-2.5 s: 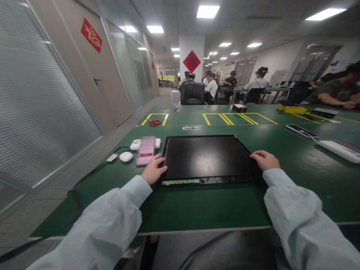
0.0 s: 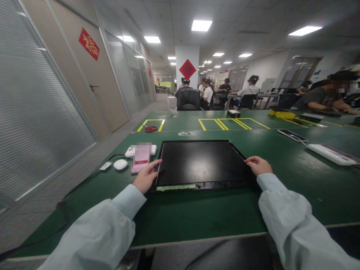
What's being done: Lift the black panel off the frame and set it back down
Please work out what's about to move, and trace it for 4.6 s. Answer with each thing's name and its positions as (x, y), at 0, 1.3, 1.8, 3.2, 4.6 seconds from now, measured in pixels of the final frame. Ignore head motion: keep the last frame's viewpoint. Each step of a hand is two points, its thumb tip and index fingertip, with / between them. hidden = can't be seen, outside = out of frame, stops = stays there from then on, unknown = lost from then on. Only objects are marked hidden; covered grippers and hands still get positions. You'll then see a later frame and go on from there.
black flat panel: (200, 160) (200, 159) (201, 159) (201, 158) (202, 154)
left hand: (160, 173)/(163, 160) (157, 170)/(152, 154) (158, 169)/(154, 156) (164, 169)/(164, 159) (164, 172)/(165, 156)

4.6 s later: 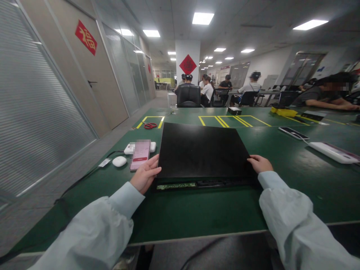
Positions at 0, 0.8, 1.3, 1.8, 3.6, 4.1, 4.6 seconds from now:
black flat panel: (202, 151) (201, 152) (203, 147) (208, 150) (260, 143) (261, 141) (252, 131)
left hand: (163, 169)/(164, 153) (156, 163)/(159, 152) (149, 161)/(152, 151) (154, 158)/(160, 152) (168, 172)/(171, 167) (169, 172)/(172, 167) (167, 168)/(169, 162)
right hand: (248, 159)/(246, 158) (246, 160)/(248, 158) (262, 153)/(254, 148) (260, 154)/(260, 151) (257, 156)/(262, 155) (257, 151)/(263, 153) (271, 150)/(275, 147)

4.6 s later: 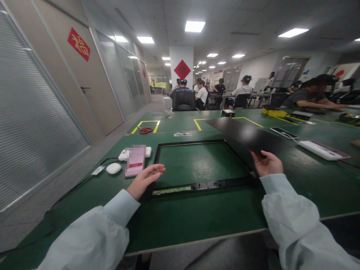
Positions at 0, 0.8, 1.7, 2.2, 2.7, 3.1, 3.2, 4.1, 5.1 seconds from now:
black flat panel: (243, 133) (191, 151) (193, 156) (196, 156) (198, 157) (198, 157) (197, 157) (197, 158) (195, 160)
left hand: (161, 173)/(163, 167) (137, 163)/(140, 150) (151, 168)/(153, 155) (158, 167)/(160, 154) (162, 166)/(163, 155) (161, 168)/(163, 155) (161, 168)/(163, 155) (161, 170)/(164, 159) (163, 171)/(164, 158)
right hand: (261, 151)/(265, 148) (246, 161)/(240, 155) (242, 159)/(241, 153) (246, 160)/(245, 154) (247, 161)/(245, 157) (248, 161)/(245, 160) (247, 161)/(245, 160) (248, 161)/(245, 160) (240, 164)/(238, 161)

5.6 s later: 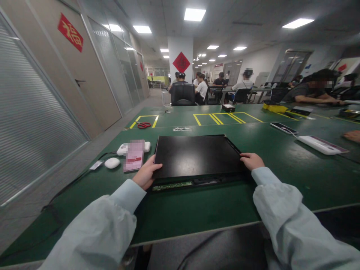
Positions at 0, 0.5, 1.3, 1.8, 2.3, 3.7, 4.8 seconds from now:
right hand: (241, 158)/(238, 156) (240, 159)/(238, 156) (240, 159)/(238, 157) (239, 159)/(239, 156) (242, 159)/(239, 156) (247, 164)/(239, 157) (245, 161)/(239, 156)

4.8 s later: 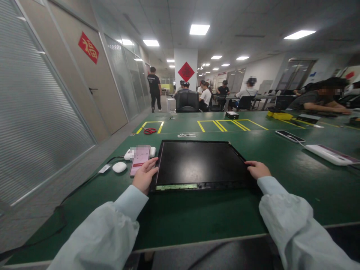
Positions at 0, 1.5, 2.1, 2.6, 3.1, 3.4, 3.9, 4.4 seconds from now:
black flat panel: (200, 161) (201, 159) (201, 159) (201, 159) (201, 158) (201, 155) (199, 153) (198, 151)
right hand: (249, 169)/(244, 164) (249, 168)/(243, 164) (249, 169)/(243, 164) (249, 169)/(244, 164) (248, 168)/(243, 163) (246, 163)/(244, 161) (247, 164)/(244, 163) (251, 160)/(245, 156)

